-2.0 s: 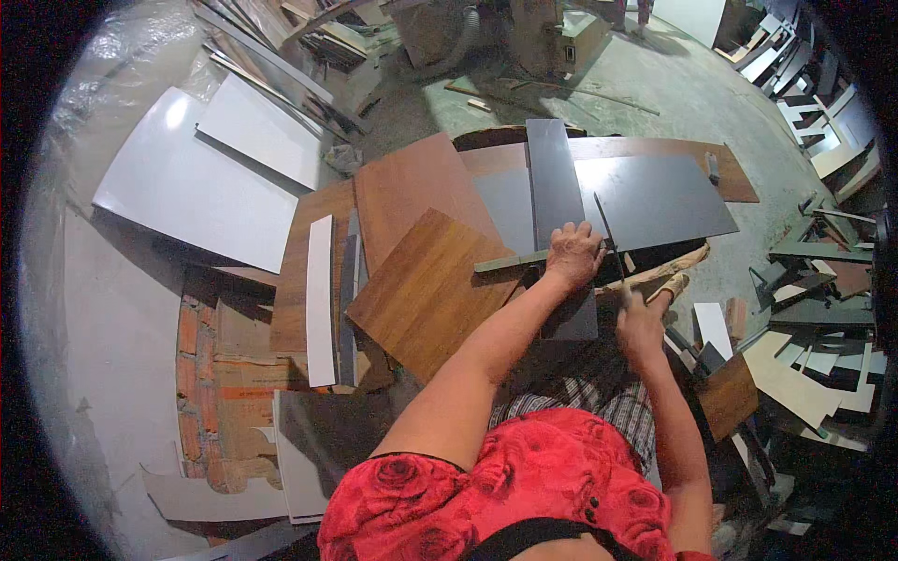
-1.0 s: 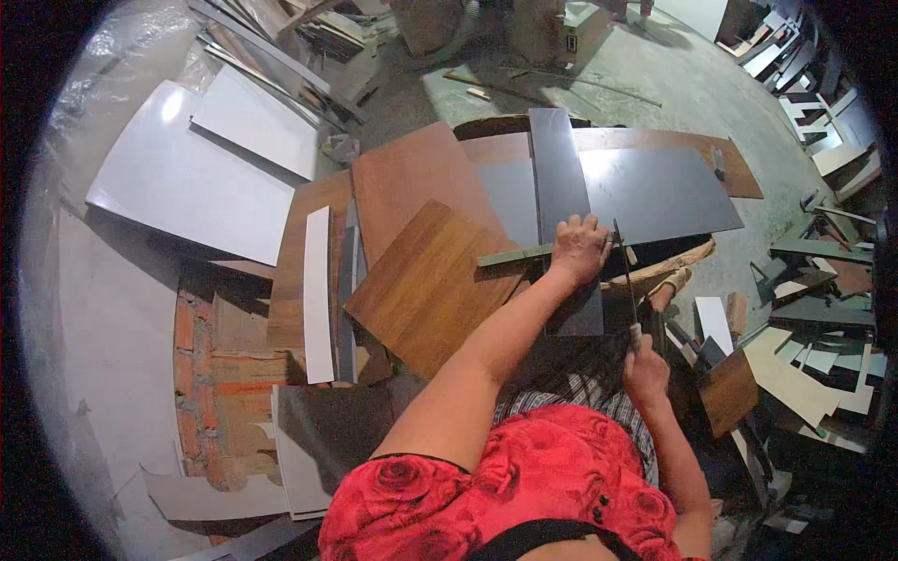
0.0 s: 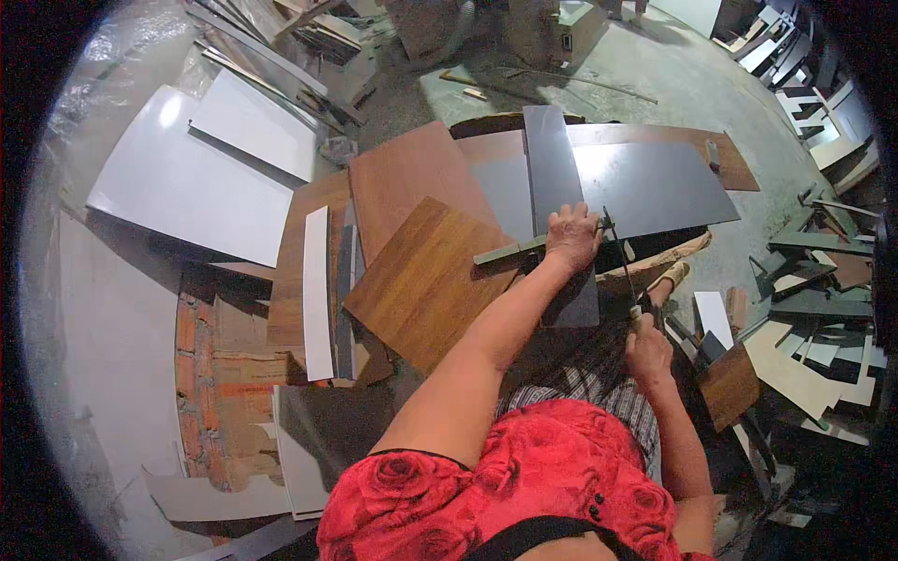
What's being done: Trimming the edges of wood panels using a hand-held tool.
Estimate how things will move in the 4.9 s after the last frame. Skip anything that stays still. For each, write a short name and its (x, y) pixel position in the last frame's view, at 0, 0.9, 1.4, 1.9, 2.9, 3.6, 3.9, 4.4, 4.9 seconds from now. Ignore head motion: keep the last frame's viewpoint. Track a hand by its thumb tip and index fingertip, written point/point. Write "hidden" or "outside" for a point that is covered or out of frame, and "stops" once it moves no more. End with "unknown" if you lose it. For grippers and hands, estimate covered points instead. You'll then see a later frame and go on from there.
metal hand file with pale handle: (624, 266) (622, 275) (619, 253) (610, 224) (621, 257) (622, 253) (608, 215) (604, 216) (618, 264)
right hand: (632, 335)/(643, 326) (630, 338)/(639, 328) (626, 320)/(635, 307) (623, 279)/(629, 272) (632, 320)/(637, 308) (632, 317)/(642, 304) (623, 271)/(629, 266) (618, 271)/(617, 260) (629, 331)/(631, 313)

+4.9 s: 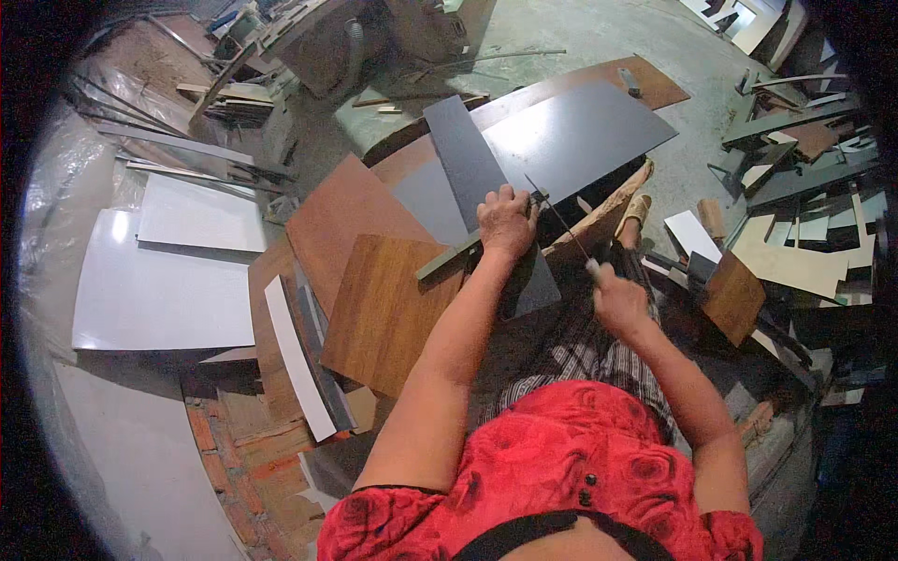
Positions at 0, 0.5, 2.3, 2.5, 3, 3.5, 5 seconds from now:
metal hand file with pale handle: (567, 229) (565, 221) (530, 184) (573, 233) (643, 284) (651, 283) (534, 193)
left hand: (533, 209)/(524, 201) (538, 209)/(528, 199) (532, 207)/(523, 198) (533, 207)/(523, 200) (526, 203)/(528, 187) (516, 200)/(519, 189) (525, 207)/(516, 200)
right hand: (601, 290)/(598, 271) (597, 285)/(597, 265) (571, 234)/(568, 226) (607, 288)/(604, 276) (633, 335)/(635, 338) (634, 324)/(635, 325) (555, 246)/(565, 244)

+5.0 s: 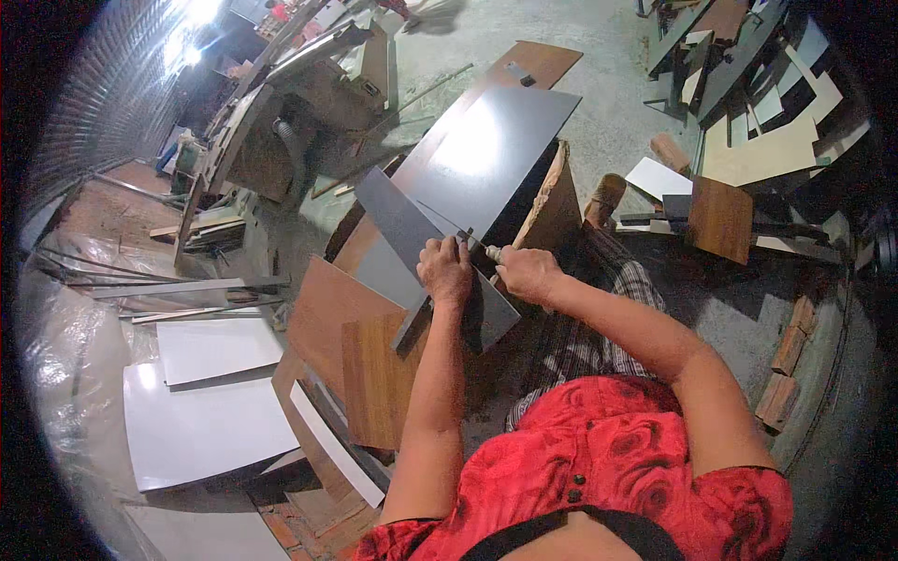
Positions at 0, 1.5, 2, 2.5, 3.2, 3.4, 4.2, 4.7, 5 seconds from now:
metal hand file with pale handle: (462, 231) (458, 223) (485, 237) (486, 237) (506, 260) (476, 229) (472, 219) (476, 222) (501, 234)
right hand: (501, 269)/(511, 262) (505, 251)/(499, 241) (538, 275)/(528, 261) (538, 277)/(541, 269) (552, 285)/(552, 281) (524, 260)/(527, 252) (512, 245)/(514, 233) (520, 252)/(525, 241) (548, 272)/(552, 260)

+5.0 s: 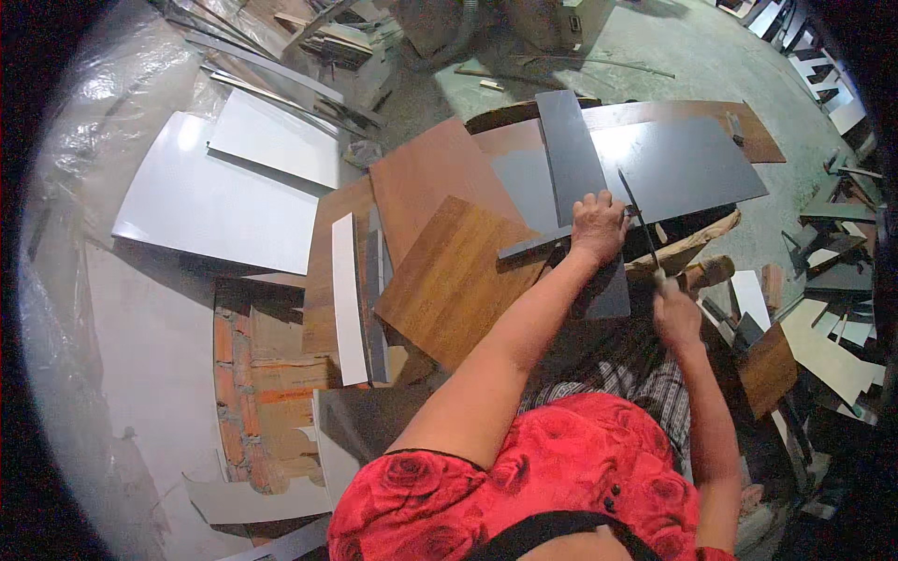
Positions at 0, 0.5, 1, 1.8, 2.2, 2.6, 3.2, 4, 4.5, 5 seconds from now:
metal hand file with pale handle: (647, 236) (635, 202) (639, 213) (634, 199) (653, 241) (641, 216) (651, 244) (651, 250) (688, 290) (679, 281)
right hand: (658, 296)/(667, 290) (650, 257)/(656, 250) (653, 271)/(659, 266) (651, 252)/(655, 244) (667, 308)/(673, 297) (653, 273)/(660, 264) (661, 311)/(672, 305) (661, 318)/(670, 311) (679, 350)/(681, 354) (672, 347)/(678, 340)

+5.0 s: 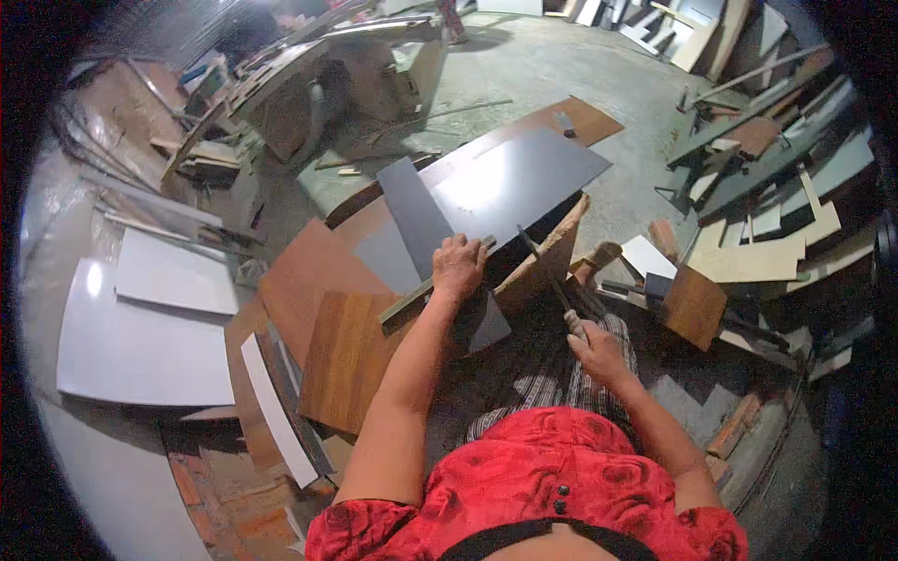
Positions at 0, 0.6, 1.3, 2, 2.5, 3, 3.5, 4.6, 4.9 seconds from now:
metal hand file with pale handle: (553, 282) (505, 255) (522, 274) (524, 273) (515, 262) (493, 234) (506, 247) (532, 281) (501, 246)
right hand: (572, 338)/(577, 331) (528, 299)/(539, 298) (558, 322)/(564, 318) (562, 325)/(566, 317) (548, 309)/(546, 297) (529, 275)/(529, 266) (542, 293)/(547, 283) (565, 330)/(566, 320) (538, 286)/(529, 271)

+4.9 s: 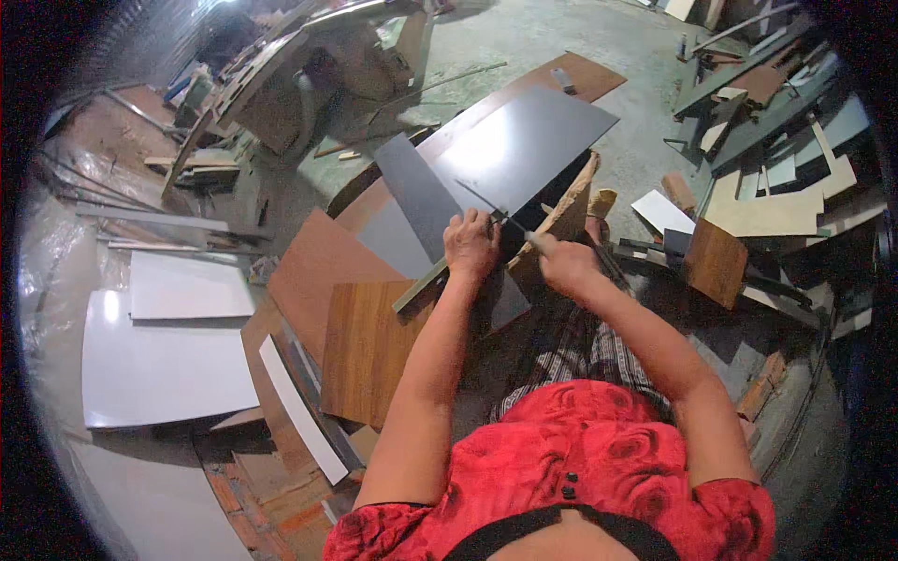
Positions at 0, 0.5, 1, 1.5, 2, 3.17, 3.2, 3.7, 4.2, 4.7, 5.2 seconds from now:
metal hand file with pale handle: (505, 216) (532, 245) (526, 238) (493, 208) (512, 223) (537, 251) (538, 253) (537, 255) (509, 226) (535, 251) (509, 229)
right hand: (548, 254)/(538, 239) (576, 292)/(570, 276) (567, 287)/(567, 273) (537, 252)/(534, 245) (555, 268)/(552, 260) (574, 296)/(578, 287) (581, 303)/(586, 295) (572, 309)/(579, 301) (552, 273)/(541, 254) (574, 300)/(573, 289) (546, 271)/(537, 253)

